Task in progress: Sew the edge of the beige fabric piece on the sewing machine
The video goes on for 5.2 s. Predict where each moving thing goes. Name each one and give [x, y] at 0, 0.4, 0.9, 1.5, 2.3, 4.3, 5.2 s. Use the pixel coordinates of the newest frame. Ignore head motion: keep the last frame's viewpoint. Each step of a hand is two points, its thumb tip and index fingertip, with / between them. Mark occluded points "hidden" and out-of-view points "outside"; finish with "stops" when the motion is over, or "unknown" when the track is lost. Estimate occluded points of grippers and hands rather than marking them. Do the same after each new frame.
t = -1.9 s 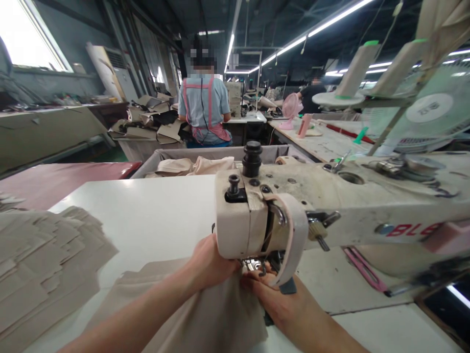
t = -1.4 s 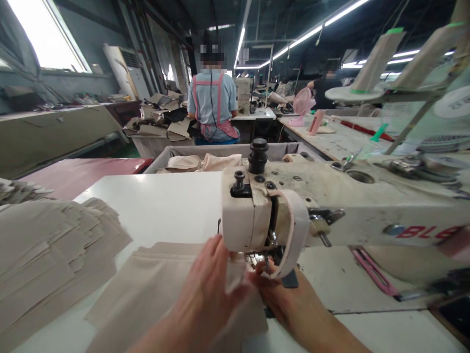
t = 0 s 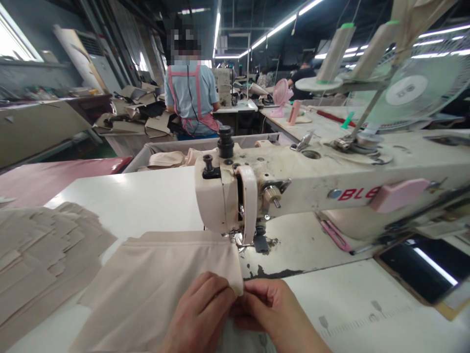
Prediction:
beige fabric piece: [167, 286] [168, 287] [166, 285] [164, 283] [165, 261] [204, 301] [203, 293]
left hand: [232, 300]/[240, 305] [235, 306]/[241, 308] [238, 300]/[241, 308] [230, 286]/[231, 295] [222, 242]/[224, 242] [215, 281]/[223, 259] [227, 253]/[225, 256]
right hand: [230, 295]/[224, 302] [234, 302]/[228, 316] [242, 303]/[233, 307] [240, 303]/[232, 306] [239, 283]/[227, 280] unknown

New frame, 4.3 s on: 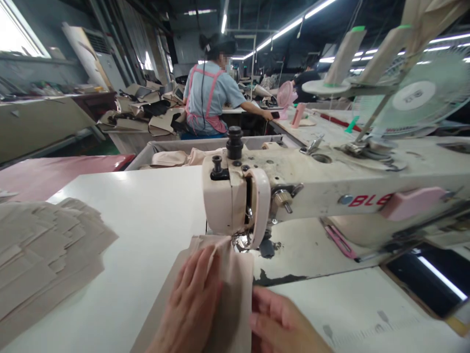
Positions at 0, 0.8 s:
left hand: [217, 284]/[225, 261] [229, 255]/[227, 258]

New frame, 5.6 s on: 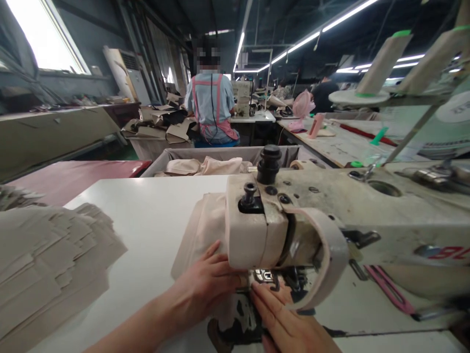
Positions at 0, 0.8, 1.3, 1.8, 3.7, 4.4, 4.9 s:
beige fabric piece: [209, 250] [207, 247] [183, 315] [180, 312] [180, 289] [182, 289] [181, 275]
right hand: [276, 325]/[250, 296] outside/[278, 305] outside/[253, 322] [256, 314]/[254, 310] [269, 328]/[250, 300] outside/[249, 328] [281, 335]/[252, 309]

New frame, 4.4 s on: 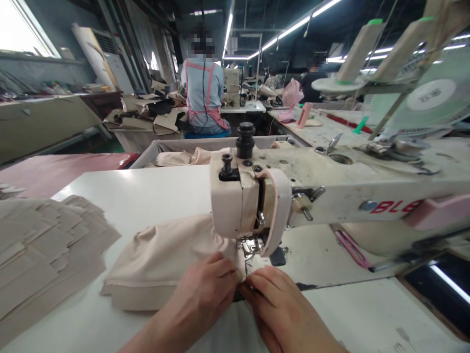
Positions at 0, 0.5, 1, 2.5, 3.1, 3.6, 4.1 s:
beige fabric piece: [175, 263] [174, 252] [173, 252] [174, 253] [171, 253] [172, 247] [171, 242]
left hand: [237, 282]/[234, 298] [231, 265]/[242, 267] [232, 265]/[240, 273] [231, 264]/[238, 269] [231, 262]/[238, 268] [230, 249]/[233, 260] [231, 243]/[231, 254]
right hand: [262, 308]/[236, 288] [263, 291]/[239, 275] [267, 296]/[236, 269] [272, 290]/[244, 265] [272, 286]/[242, 261] [269, 274]/[242, 253] [270, 274]/[247, 258]

